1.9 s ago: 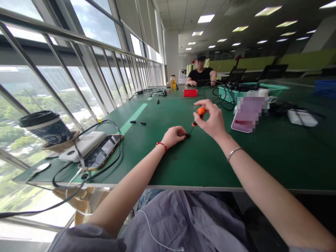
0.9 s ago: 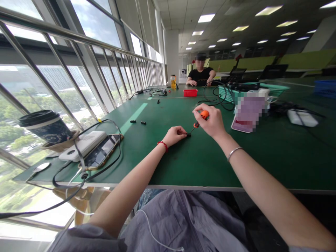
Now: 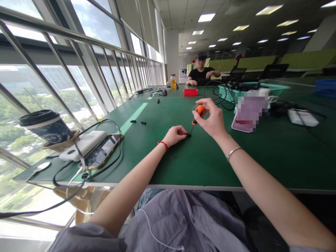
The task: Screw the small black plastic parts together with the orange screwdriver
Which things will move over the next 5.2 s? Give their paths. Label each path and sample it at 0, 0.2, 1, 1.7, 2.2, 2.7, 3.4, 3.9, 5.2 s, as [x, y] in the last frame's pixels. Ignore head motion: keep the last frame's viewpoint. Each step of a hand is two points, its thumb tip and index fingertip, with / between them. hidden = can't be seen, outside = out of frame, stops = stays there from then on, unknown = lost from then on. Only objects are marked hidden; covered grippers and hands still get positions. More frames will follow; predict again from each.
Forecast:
right hand: [194, 113]/[196, 106] [194, 112]/[196, 111] [193, 113]/[196, 108] [192, 114]/[195, 106] [192, 113]/[194, 109] [193, 113]/[196, 108] [195, 114]/[194, 111] [192, 116]/[196, 121] [190, 115]/[194, 110]

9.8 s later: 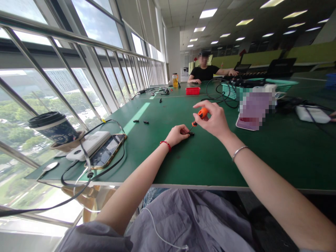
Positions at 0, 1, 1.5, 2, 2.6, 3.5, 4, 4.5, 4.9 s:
orange screwdriver: [198, 118] [203, 118] [206, 114] [197, 126] [195, 129] [196, 128] [196, 130] [197, 129] [204, 127]
right hand: [194, 116]/[194, 110] [200, 111]/[203, 115] [202, 107]/[206, 111] [191, 130]/[191, 129] [191, 133]/[190, 133] [191, 132]/[190, 132] [191, 135]/[190, 135] [191, 134]/[191, 133] [198, 131]/[197, 132]

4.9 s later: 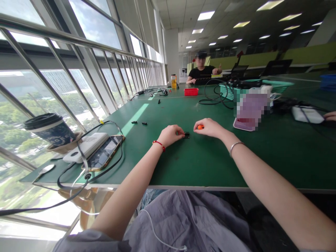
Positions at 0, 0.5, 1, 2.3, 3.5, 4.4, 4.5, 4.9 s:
orange screwdriver: [202, 127] [195, 131] [196, 129] [197, 129] [211, 132] stops
right hand: [196, 132]/[195, 133] [190, 136]/[188, 135] [190, 134]/[189, 135] [192, 131]/[190, 131] [188, 135]/[188, 133] [187, 135]/[186, 132] stops

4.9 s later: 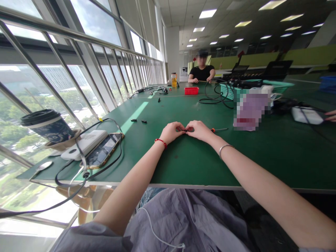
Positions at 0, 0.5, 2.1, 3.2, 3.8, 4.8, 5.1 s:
small black plastic part: [185, 131] [185, 130] [233, 134] [236, 133] [220, 137] [188, 133] [188, 133]
right hand: [187, 132]/[185, 132] [187, 132]/[185, 131] [234, 136]/[234, 135] [239, 136]/[239, 133] [218, 138]/[218, 138] [190, 135]/[187, 134] [189, 134]/[187, 133]

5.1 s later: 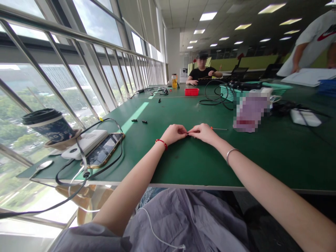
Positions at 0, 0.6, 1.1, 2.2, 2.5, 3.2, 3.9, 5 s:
orange screwdriver: [214, 128] [200, 127] [201, 125] [202, 113] [202, 114] [201, 113] [199, 113] [197, 113]
right hand: [189, 134]/[187, 134] [194, 130]/[190, 126] [204, 127]/[202, 124] [198, 115]/[204, 115] [196, 114]/[202, 115] [194, 116]/[200, 104] [193, 115]/[198, 104] [193, 118]/[195, 106]

